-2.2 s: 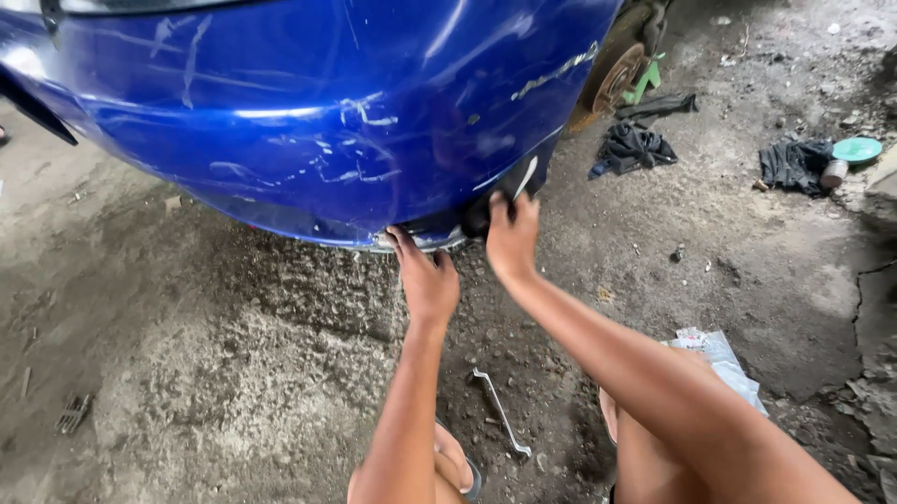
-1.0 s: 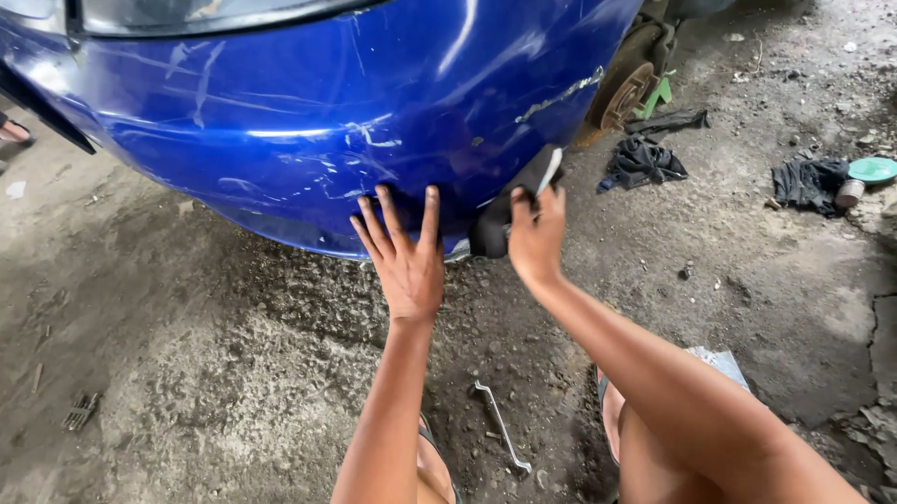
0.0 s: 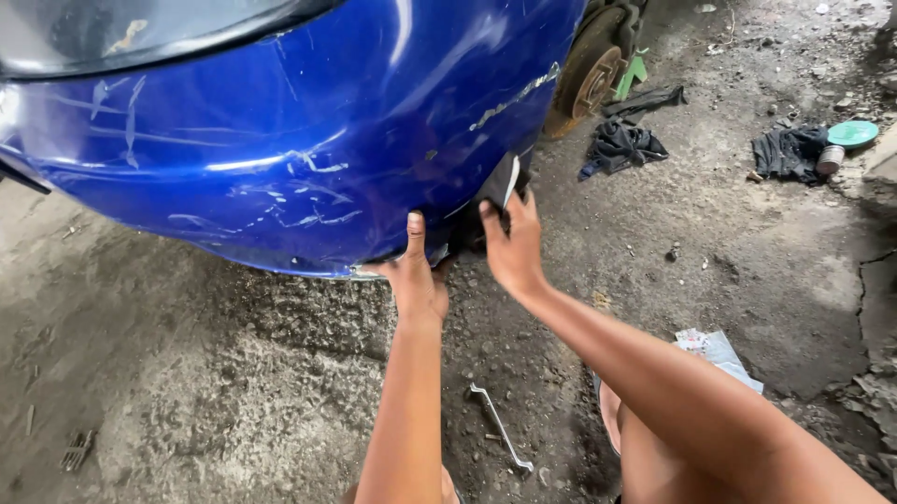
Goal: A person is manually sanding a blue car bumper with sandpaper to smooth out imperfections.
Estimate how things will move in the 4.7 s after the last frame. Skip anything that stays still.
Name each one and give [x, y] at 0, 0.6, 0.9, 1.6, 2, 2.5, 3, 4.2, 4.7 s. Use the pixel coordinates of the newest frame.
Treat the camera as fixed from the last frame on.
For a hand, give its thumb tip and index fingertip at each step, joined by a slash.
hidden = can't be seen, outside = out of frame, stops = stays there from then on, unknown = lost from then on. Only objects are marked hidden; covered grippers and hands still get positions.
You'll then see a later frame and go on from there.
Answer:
left hand: [422, 209]/[361, 266] [388, 207]/[365, 263] [397, 211]/[364, 262] stops
right hand: [484, 200]/[480, 184] [482, 207]/[478, 207] [499, 191]/[494, 192] [504, 189]/[500, 190] [479, 206]/[476, 202] [495, 187]/[490, 184] [489, 194]/[486, 193] [493, 192]/[491, 187] [503, 184]/[501, 184]

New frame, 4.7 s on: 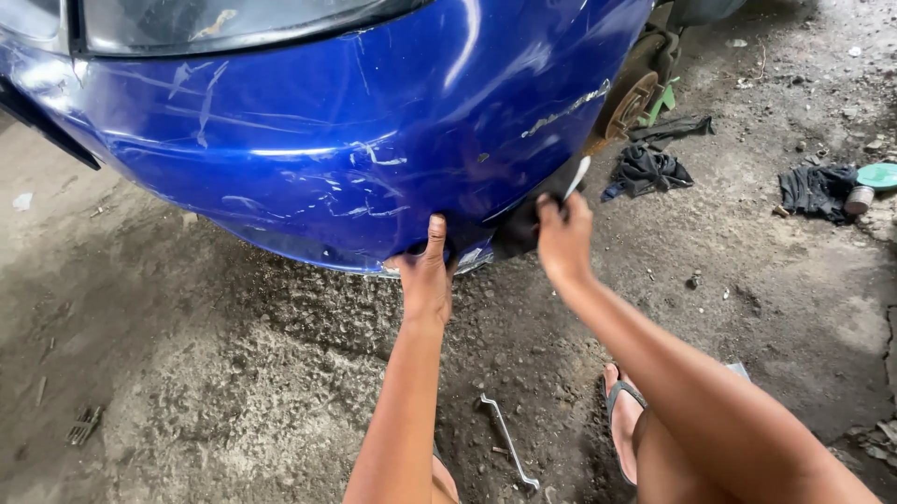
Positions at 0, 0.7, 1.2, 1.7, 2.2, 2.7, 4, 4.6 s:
black sandpaper sheet: [544, 202] [540, 204] [516, 216] [553, 194] [508, 233] [544, 204] [513, 223] [526, 210]
right hand: [544, 196]/[541, 195] [540, 201]/[536, 200] [509, 225]/[501, 218] [557, 187]/[554, 185] [502, 229]/[499, 228] [551, 201]/[546, 200] [509, 223]/[505, 223] [524, 220]/[520, 212]

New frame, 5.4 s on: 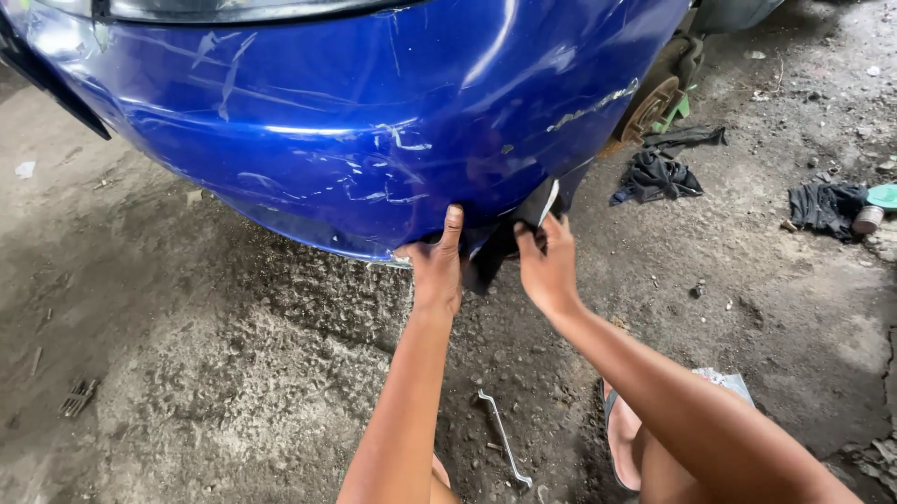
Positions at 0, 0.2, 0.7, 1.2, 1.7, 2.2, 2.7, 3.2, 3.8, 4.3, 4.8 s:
black sandpaper sheet: [519, 224] [555, 201] [520, 221] [558, 193] [519, 222] [565, 189] [527, 213] [546, 197] [512, 224] [550, 196] [540, 202]
right hand: [545, 207]/[542, 199] [560, 196]/[560, 189] [524, 222]/[518, 218] [565, 196]/[560, 189] [518, 222]/[514, 216] [562, 197]/[558, 189] [520, 223]/[517, 209] [538, 198]/[537, 191] [505, 229]/[502, 217] [552, 189]/[549, 183] [525, 214]/[522, 212]

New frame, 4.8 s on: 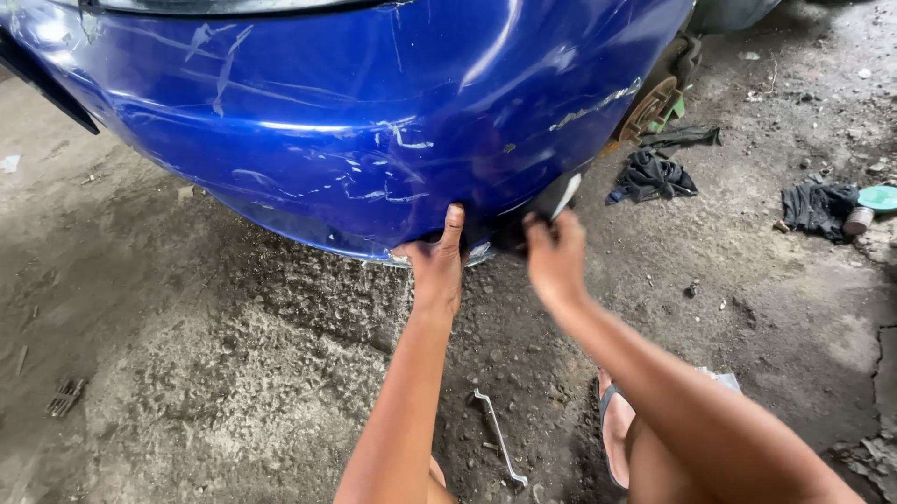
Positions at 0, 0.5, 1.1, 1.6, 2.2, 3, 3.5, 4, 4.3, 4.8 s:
black sandpaper sheet: [541, 206] [536, 209] [525, 221] [535, 229] [519, 249] [501, 261] [531, 245] [512, 253] [510, 250] [528, 237]
left hand: [464, 191]/[393, 242] [463, 197]/[395, 244] [464, 198]/[396, 244] [458, 212]/[399, 254] [428, 264]/[420, 282] [463, 243]/[440, 268] [480, 282]/[474, 245] [462, 273]/[486, 247] [459, 269]/[484, 239] [456, 272]/[486, 231]
right hand: [526, 218]/[523, 215] [529, 213]/[530, 208] [515, 235]/[519, 222] [541, 223]/[543, 218] [525, 240]/[524, 240] [513, 250]/[509, 255] [536, 242]/[540, 220] [511, 250]/[507, 248] [506, 250]/[502, 248] [525, 241]/[520, 235]

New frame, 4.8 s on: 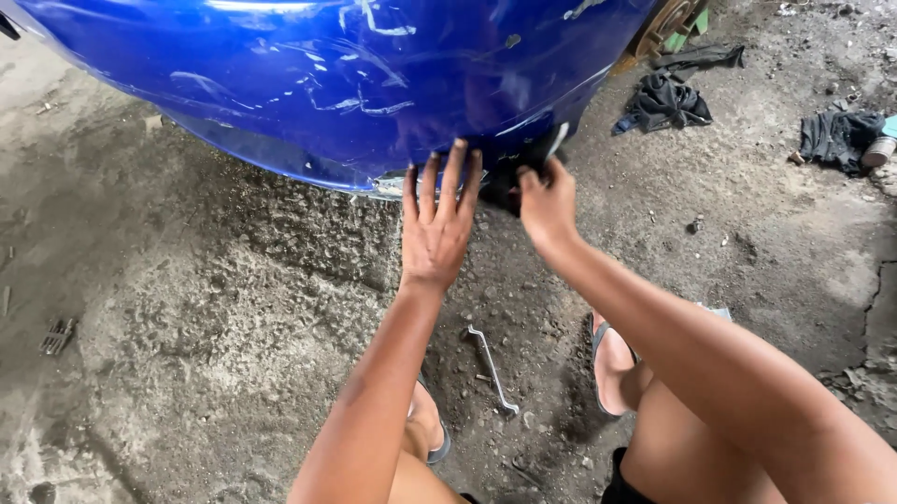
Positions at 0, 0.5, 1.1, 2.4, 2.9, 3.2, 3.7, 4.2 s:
black sandpaper sheet: [526, 164] [530, 149] [533, 145] [517, 140] [521, 149] [531, 136] [522, 140] [513, 145]
left hand: [444, 204]/[478, 155] [458, 163]/[459, 116] [461, 174]/[460, 117] [471, 201]/[429, 129] [462, 203]/[429, 132] [462, 202]/[430, 130] [463, 202]/[432, 133] [430, 179]/[373, 167]
right hand: [523, 169]/[517, 162] [537, 145]/[533, 137] [526, 160]/[527, 135] [509, 154]/[509, 122] [526, 154]/[506, 118] [535, 158]/[514, 130] [530, 156]/[503, 134] [528, 166]/[499, 145]

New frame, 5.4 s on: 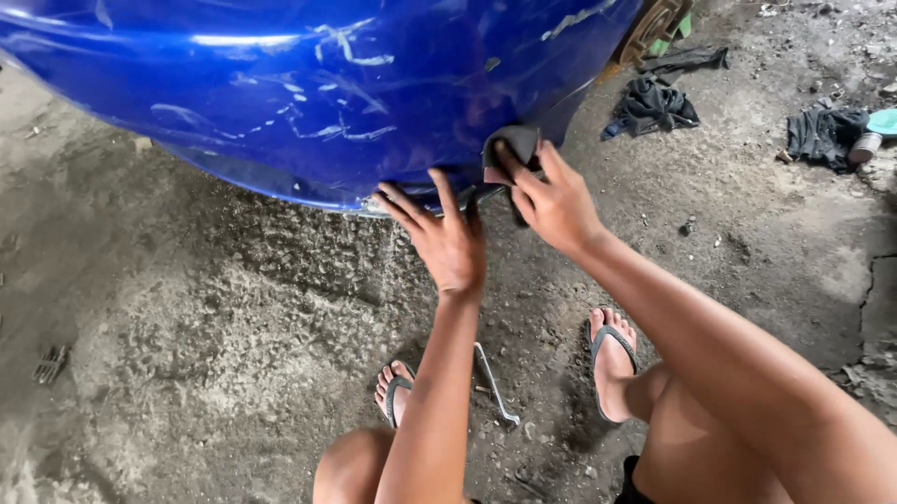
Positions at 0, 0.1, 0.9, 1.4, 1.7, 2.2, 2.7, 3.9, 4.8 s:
black sandpaper sheet: [512, 154] [531, 140] [523, 149] [542, 147] [547, 140] [503, 168] [523, 132] [465, 160] [499, 127]
left hand: [471, 194]/[434, 172] [454, 201]/[443, 175] [451, 180]/[357, 166] [463, 174]/[349, 172] [468, 170]/[352, 174] [469, 182]/[360, 173] [464, 186]/[358, 171] [496, 190]/[475, 163] [486, 186]/[458, 154]
right hand: [519, 175]/[497, 151] [526, 160]/[511, 132] [511, 180]/[510, 168] [536, 145]/[540, 133] [542, 136]/[544, 128] [485, 186]/[487, 176] [510, 145]/[515, 118] [486, 207]/[464, 152] [486, 158]/[495, 115]

